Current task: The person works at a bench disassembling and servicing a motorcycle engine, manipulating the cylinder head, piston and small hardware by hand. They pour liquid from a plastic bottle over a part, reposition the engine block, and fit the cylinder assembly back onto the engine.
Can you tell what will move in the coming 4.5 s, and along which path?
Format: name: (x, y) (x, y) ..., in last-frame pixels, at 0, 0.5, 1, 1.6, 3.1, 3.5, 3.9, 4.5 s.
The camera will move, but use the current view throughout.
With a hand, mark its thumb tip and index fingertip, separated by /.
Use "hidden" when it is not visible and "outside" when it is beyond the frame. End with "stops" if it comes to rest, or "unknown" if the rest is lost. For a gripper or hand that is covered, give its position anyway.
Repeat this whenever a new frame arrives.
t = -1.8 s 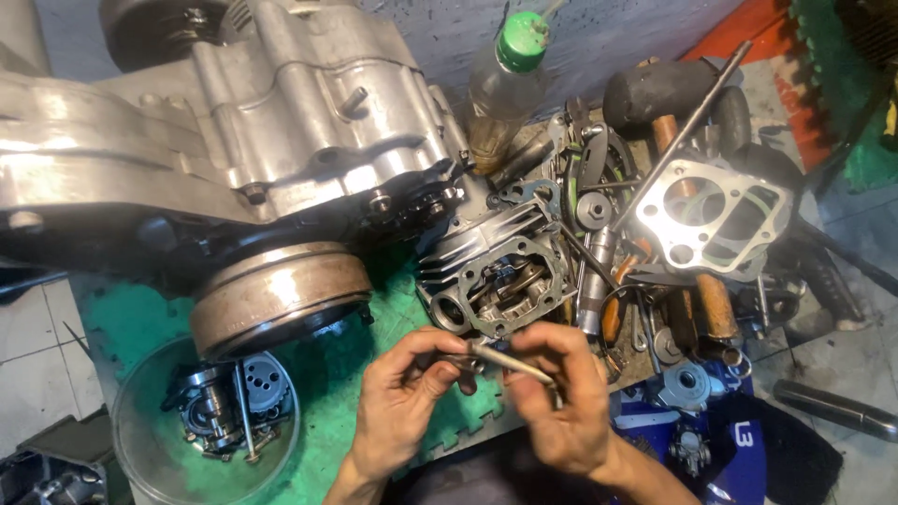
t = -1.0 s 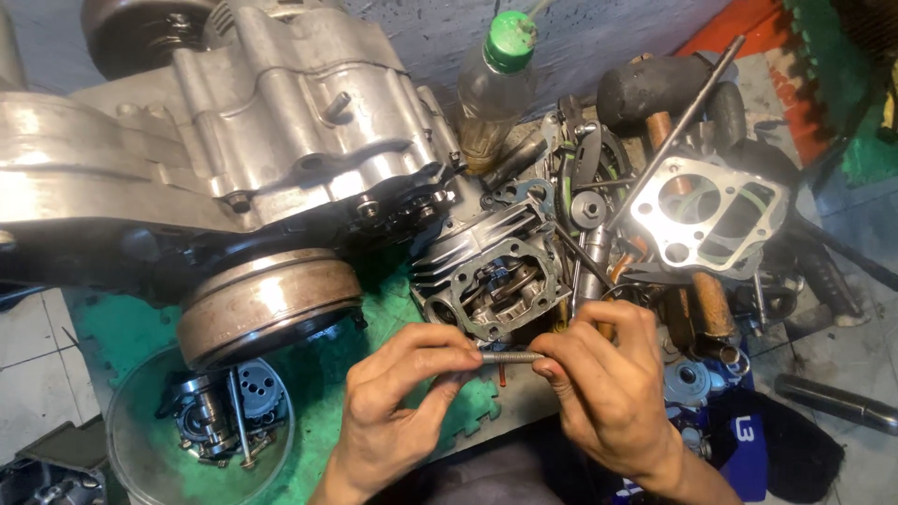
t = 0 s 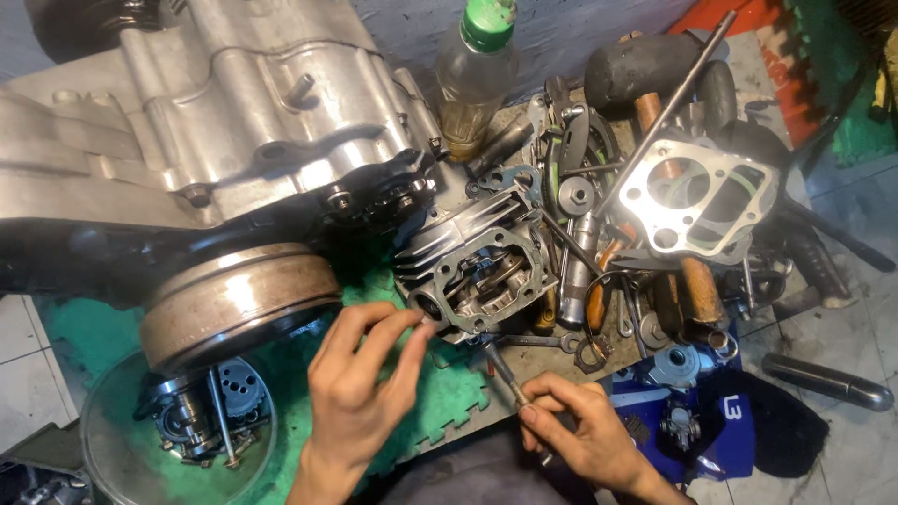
steel T-handle tool: (530, 417) (521, 405) (517, 406) (522, 411) (514, 393) stops
short steel rocker shaft: (500, 365) (493, 351) (489, 348) stops
left hand: (424, 330)/(412, 313) (429, 341)/(435, 308) (424, 329)/(419, 297) (431, 317)/(423, 301) stops
right hand: (523, 413)/(520, 409) (512, 388)/(508, 387) (509, 393)/(503, 397) (514, 392)/(504, 401) (485, 291)/(484, 290) (487, 280)/(475, 259) (502, 261)/(482, 242) (497, 294)/(480, 284)

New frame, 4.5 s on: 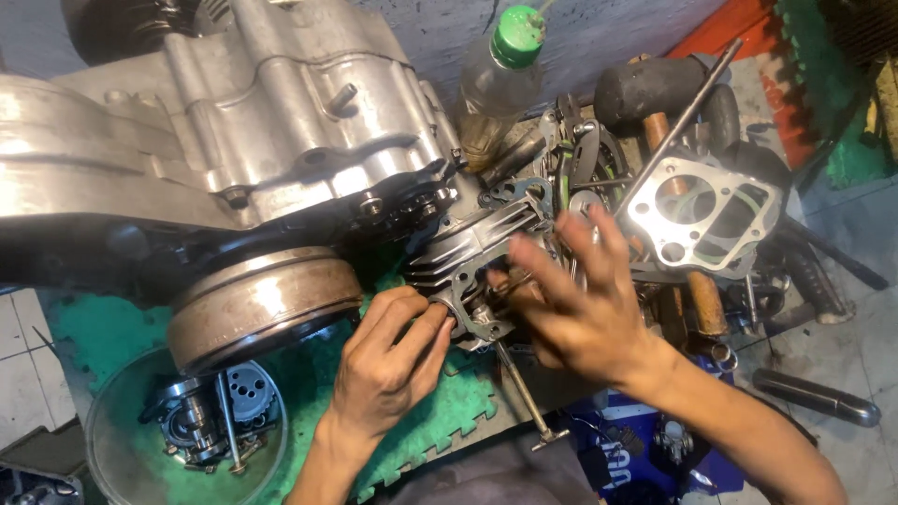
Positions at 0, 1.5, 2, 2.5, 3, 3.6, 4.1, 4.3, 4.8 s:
right hand: (510, 300)/(495, 290) (505, 298)/(496, 274) (519, 392)/(514, 386) (521, 380)/(506, 385) (517, 375)/(501, 376) (514, 381)/(510, 373) (515, 308)/(500, 281) (508, 295)/(497, 286) (496, 286)/(474, 259)

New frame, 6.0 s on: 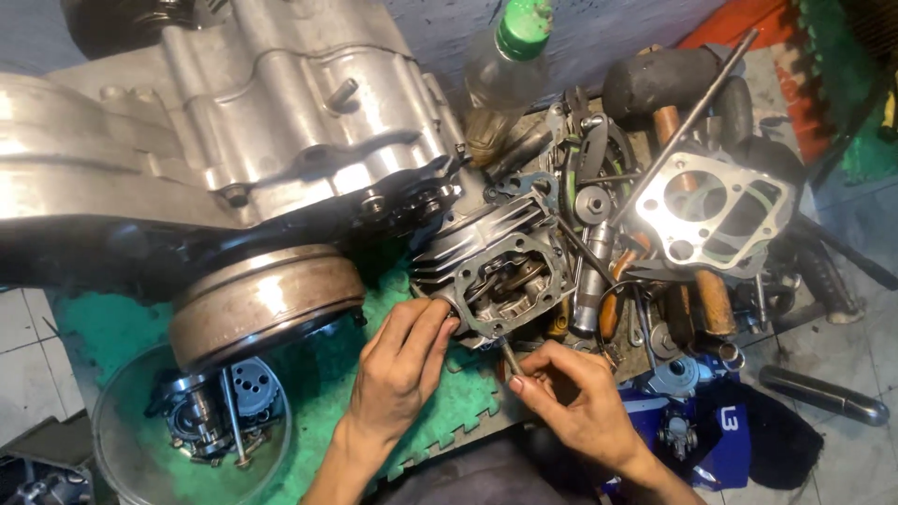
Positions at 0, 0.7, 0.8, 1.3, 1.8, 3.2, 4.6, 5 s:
left hand: (452, 325)/(444, 304) (449, 318)/(440, 303) (447, 317)/(439, 303) (451, 319)/(444, 302) (449, 323)/(440, 305) (483, 349)/(481, 285) (487, 301)/(478, 276) (477, 310)/(469, 278)
right hand: (517, 384)/(526, 379) (515, 384)/(513, 377) (515, 382)/(520, 379) (515, 375)/(523, 360) (522, 280)/(513, 255) (514, 383)/(507, 366) (532, 365)/(509, 392) (523, 368)/(504, 393)

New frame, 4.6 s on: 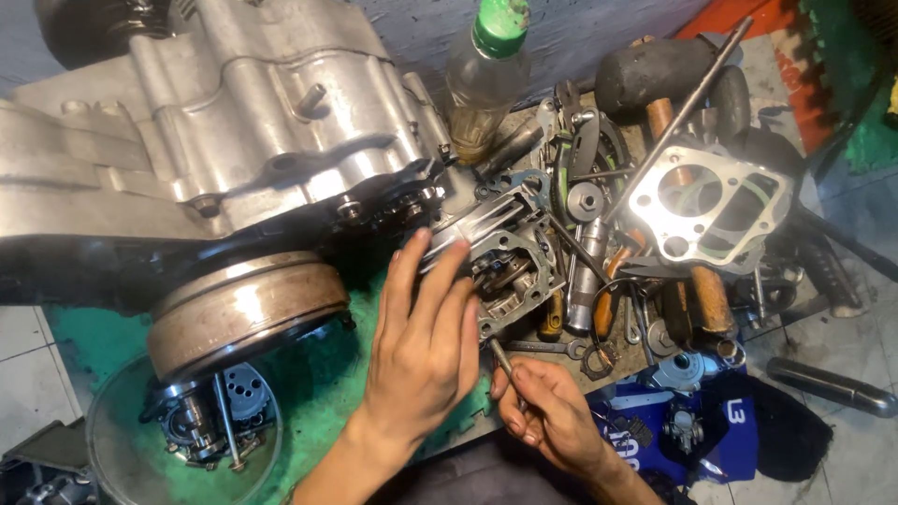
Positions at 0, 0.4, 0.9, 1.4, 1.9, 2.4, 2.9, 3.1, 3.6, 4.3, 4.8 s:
steel T-handle tool: (512, 376) (507, 376) (505, 369) (510, 379) (507, 367) (511, 364) (514, 370) (515, 367) (503, 355) (510, 360) (515, 372)
left hand: (473, 304)/(464, 279) (464, 312)/(456, 281) (461, 309)/(450, 266) (480, 354)/(421, 261) (454, 346)/(406, 251) (457, 351)/(412, 254) (458, 354)/(410, 259) (456, 352)/(409, 258) (458, 352)/(406, 257) (443, 329)/(430, 302) (447, 323)/(438, 308)
right hand: (524, 367)/(501, 394) (515, 370)/(497, 395) (507, 376)/(507, 378) (510, 355)/(485, 369) (500, 360)/(496, 360) (498, 364)/(493, 350) (510, 355)/(495, 357) (505, 366)/(508, 349) (494, 344)/(507, 335) (497, 349)/(507, 339) (501, 299)/(477, 279)

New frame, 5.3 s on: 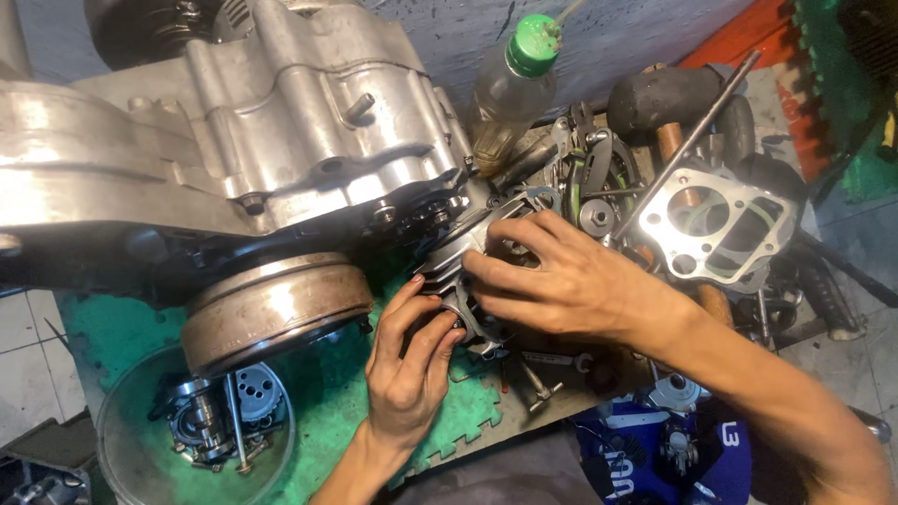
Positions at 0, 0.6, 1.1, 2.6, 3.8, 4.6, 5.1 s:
steel T-handle tool: (533, 380) (528, 374) (522, 373) (512, 353) (469, 380) stops
left hand: (460, 330)/(451, 316) (460, 334)/(448, 318) (472, 338)/(451, 319) (469, 340)/(445, 309) (449, 350)/(437, 331) (458, 327)/(448, 311) (433, 353)/(427, 350)
right hand: (511, 304)/(486, 290) (536, 378)/(528, 363) (525, 381)/(515, 382) (511, 352)/(515, 333) (535, 349)/(538, 340) (571, 260)/(558, 238) (589, 271)/(595, 254)

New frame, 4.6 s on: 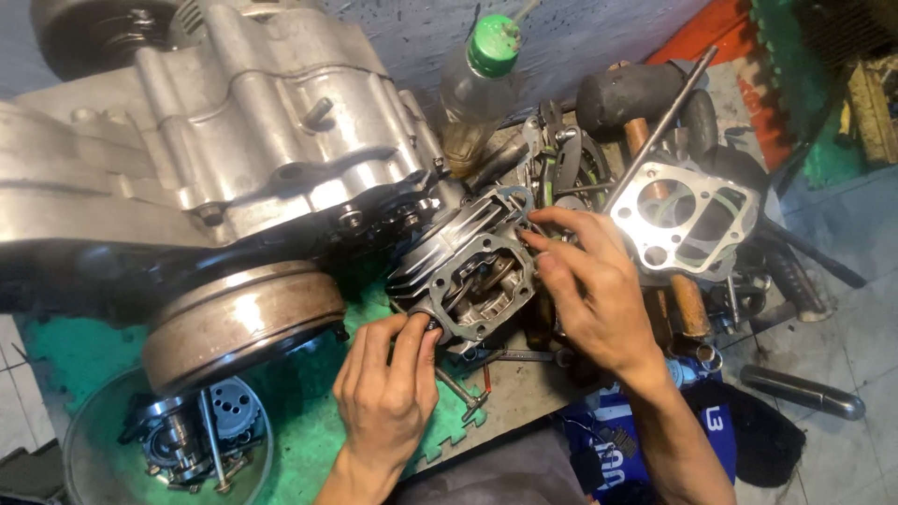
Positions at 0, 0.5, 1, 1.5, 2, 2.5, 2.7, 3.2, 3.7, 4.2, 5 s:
steel camshaft with bearings: (178, 428) (178, 428) (178, 428) (157, 439) (432, 442) (470, 407) (456, 410) (439, 415) (362, 405) (361, 401) (327, 415)
plastic oil bottle with green cap: (477, 98) (477, 98) (477, 98) (477, 98) (477, 98) (477, 98) (477, 98) (477, 98) (477, 98) (492, 94) (702, 304)
left hand: (434, 331)/(422, 315) (409, 358)/(403, 356) (161, 492)/(130, 473) (167, 444)/(138, 468) (419, 458)/(401, 421) (485, 417)/(462, 390) (489, 423)/(472, 391) (451, 428)/(454, 399) (379, 406)/(356, 381) (370, 381)/(338, 372) (476, 346)/(420, 270)
right hand: (542, 257)/(528, 236) (561, 268)/(565, 250) (427, 439)/(405, 429) (394, 445)/(369, 441) (471, 427)/(450, 400) (490, 445)/(506, 391) (482, 414)/(514, 413) (468, 482)/(487, 428) (557, 179)/(592, 118) (462, 136)/(499, 28) (725, 317)/(742, 264)

